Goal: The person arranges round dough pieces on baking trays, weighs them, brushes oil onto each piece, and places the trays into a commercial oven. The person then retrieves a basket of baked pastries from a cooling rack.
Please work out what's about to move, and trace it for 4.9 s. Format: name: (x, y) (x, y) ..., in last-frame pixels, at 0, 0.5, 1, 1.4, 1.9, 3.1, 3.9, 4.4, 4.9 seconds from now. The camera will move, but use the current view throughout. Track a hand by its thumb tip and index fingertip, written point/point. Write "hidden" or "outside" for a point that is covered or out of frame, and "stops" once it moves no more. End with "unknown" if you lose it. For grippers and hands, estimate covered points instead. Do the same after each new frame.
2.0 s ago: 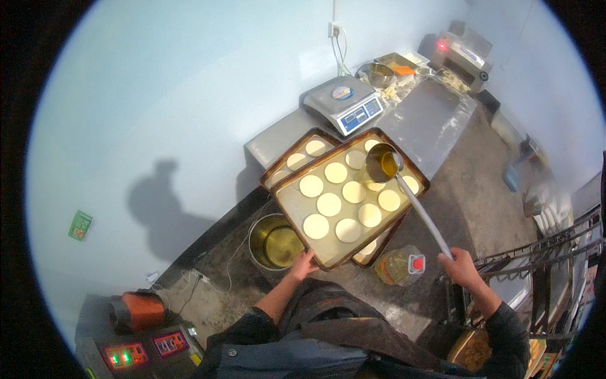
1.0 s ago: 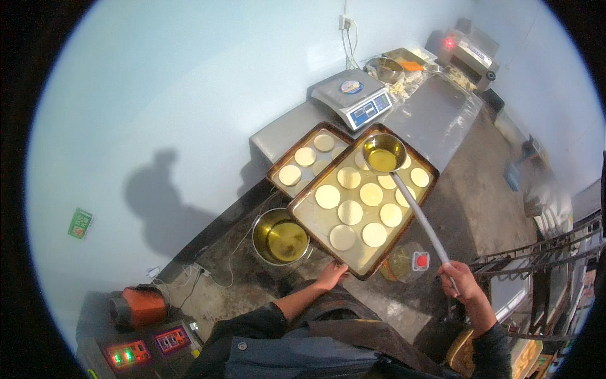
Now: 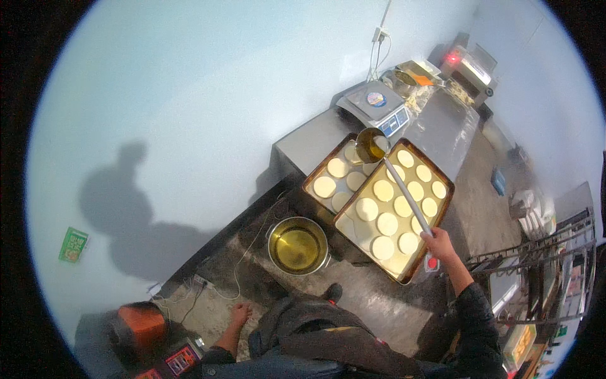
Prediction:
long-handled steel ladle: (373, 146) (376, 137) (384, 138) (353, 181) (303, 242) (300, 253) (296, 230) (289, 240) (293, 232)
left hand: (248, 302)/(247, 304) (258, 311)/(257, 314) (247, 289)/(245, 293) (239, 274)/(240, 274) (272, 241)/(265, 236) (290, 260)/(280, 258) (271, 247)/(266, 247) (255, 274)/(252, 277) (227, 295)/(228, 298)
right hand: (422, 234)/(426, 239) (434, 223)/(440, 219) (414, 262)/(415, 263) (369, 340)/(352, 345) (324, 308)/(317, 314) (301, 278)/(298, 282) (313, 286)/(312, 290) (321, 311)/(321, 316) (335, 331)/(333, 334)

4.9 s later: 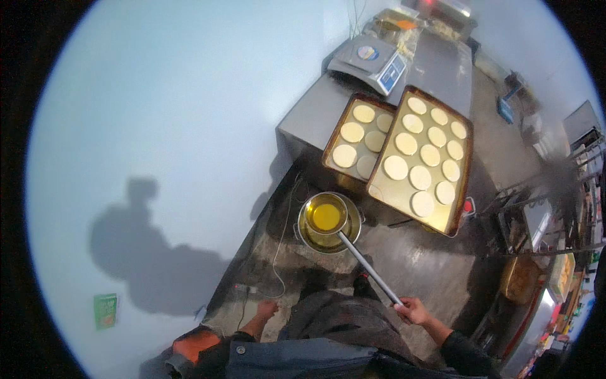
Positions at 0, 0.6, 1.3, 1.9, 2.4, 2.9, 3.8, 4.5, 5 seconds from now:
long-handled steel ladle: (326, 214) (336, 213) (369, 150) (384, 110) (385, 109) (390, 88) (396, 88) (425, 121) (451, 139)
left hand: (275, 298)/(277, 301) (294, 297)/(293, 296) (307, 305)/(308, 304) (316, 313)/(314, 311) (316, 314)/(311, 316) (317, 317)/(315, 318) (315, 323)/(311, 321) (301, 342)/(299, 340) (302, 342)/(301, 340)
right hand: (395, 306)/(394, 309) (437, 285)/(432, 289) (483, 221)/(478, 229) (473, 169)/(479, 176) (471, 164)/(474, 168) (471, 153)/(474, 156) (472, 170)/(473, 175) (480, 214)/(476, 218) (485, 225)/(488, 225)

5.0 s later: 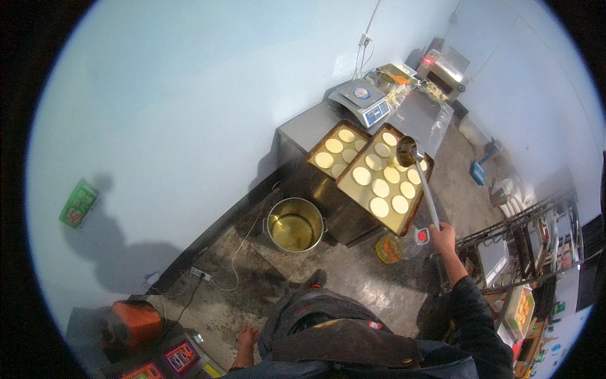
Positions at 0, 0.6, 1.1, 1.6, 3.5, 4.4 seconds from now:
baking tray with thirteen dough rounds: (387, 177) (387, 177) (387, 177) (387, 177) (384, 180) (361, 208)
long-handled steel ladle: (408, 152) (372, 153) (295, 216) (287, 238) (326, 233) hidden
left hand: (251, 325)/(249, 325) (254, 331)/(253, 331) (268, 364)/(271, 364) outside (345, 274)/(343, 275) (355, 267)/(357, 272)
right hand: (433, 225)/(436, 228) (426, 263)/(414, 266) (345, 254)/(340, 260) (298, 244)/(300, 247) (430, 161)/(429, 158) (378, 136)/(380, 139)

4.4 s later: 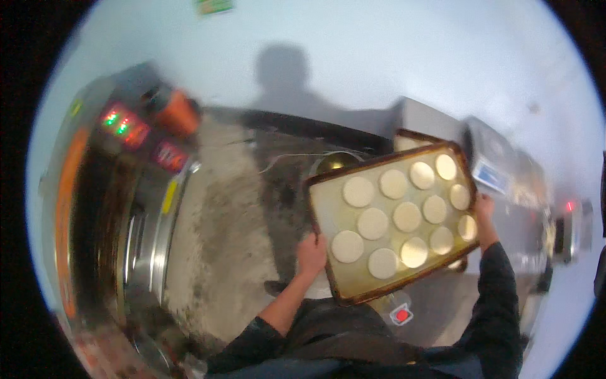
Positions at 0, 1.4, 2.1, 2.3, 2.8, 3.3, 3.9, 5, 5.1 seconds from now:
baking tray with thirteen dough rounds: (398, 220) (130, 267) (106, 270) (102, 267) (90, 247) (85, 238) hidden hidden hidden
baking tray with fifteen dough rounds: (419, 141) hidden hidden hidden hidden hidden hidden (440, 196) (440, 196)
left hand: (323, 234)/(321, 241) (152, 308)/(155, 304) (122, 281)/(130, 280) (114, 271)/(121, 273) (264, 296)/(270, 298) (270, 295)/(277, 296) (263, 317)/(264, 321) (410, 135)/(406, 132) (410, 135)/(407, 133)
right hand: (478, 191)/(477, 196) (99, 216)/(101, 214) (125, 274)/(122, 274) (120, 262)/(117, 263) (98, 238)/(97, 235) (91, 228)/(91, 223) (140, 226)/(142, 222) (440, 280)/(431, 289) (440, 282)/(431, 289)

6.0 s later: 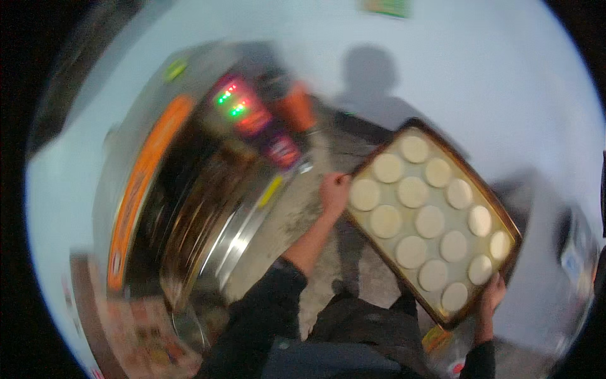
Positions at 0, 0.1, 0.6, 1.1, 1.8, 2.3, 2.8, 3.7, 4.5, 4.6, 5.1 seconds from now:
baking tray with fifteen dough rounds: (430, 222) (395, 219) (261, 207) (225, 195) (218, 199) (202, 186) (183, 170) (174, 163) (165, 188) stops
left hand: (345, 178)/(340, 178) (305, 186)/(302, 186) (200, 216)/(200, 218) (182, 205)/(182, 206) (250, 328)/(247, 327) (373, 330)/(377, 330) (387, 283)/(389, 286) (378, 276)/(382, 278) (362, 281)/(366, 281) stops
right hand: (497, 272)/(493, 273) (484, 257)/(480, 262) (370, 192)/(376, 196) (302, 186)/(310, 196) (271, 214)/(272, 217) (234, 185)/(238, 190) (200, 160)/(199, 161) (191, 150)/(190, 154) (160, 220)/(159, 216) stops

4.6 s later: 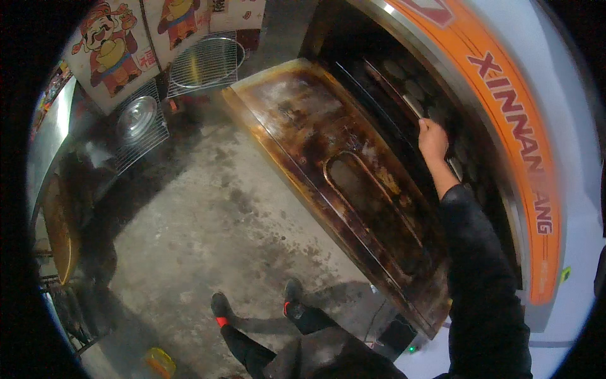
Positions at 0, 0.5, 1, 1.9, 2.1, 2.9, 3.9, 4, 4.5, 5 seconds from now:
baking tray with thirteen dough rounds: (409, 90) (404, 86) (419, 100) (419, 100) (419, 100) hidden hidden hidden hidden hidden
baking tray with fifteen dough rounds: (466, 161) (466, 161) (473, 177) (479, 186) (478, 198) hidden hidden hidden hidden hidden
steel upper oven door: (347, 189) (347, 189) (347, 189) (347, 189) (347, 189) (443, 213) (482, 224) (482, 224) (482, 217) (488, 227)
lime green digital timer: (566, 274) (566, 274) (566, 274) (566, 274) (566, 274) (566, 274) (561, 263) (560, 270) stops
left hand: (249, 352)/(248, 354) (249, 352)/(248, 355) (242, 352)/(241, 354) (216, 315)/(217, 316) (254, 281)/(256, 283) (415, 159)/(430, 184) (325, 248)/(319, 249) (355, 221)/(350, 220) (407, 145)/(411, 148) (411, 141)/(422, 149)
right hand: (420, 121)/(423, 121) (416, 119)/(419, 119) (451, 157)/(457, 160) (451, 168)/(452, 167) (455, 216)/(451, 216) (452, 372)/(455, 372) (554, 268)/(562, 253) (553, 272)/(561, 257) stops

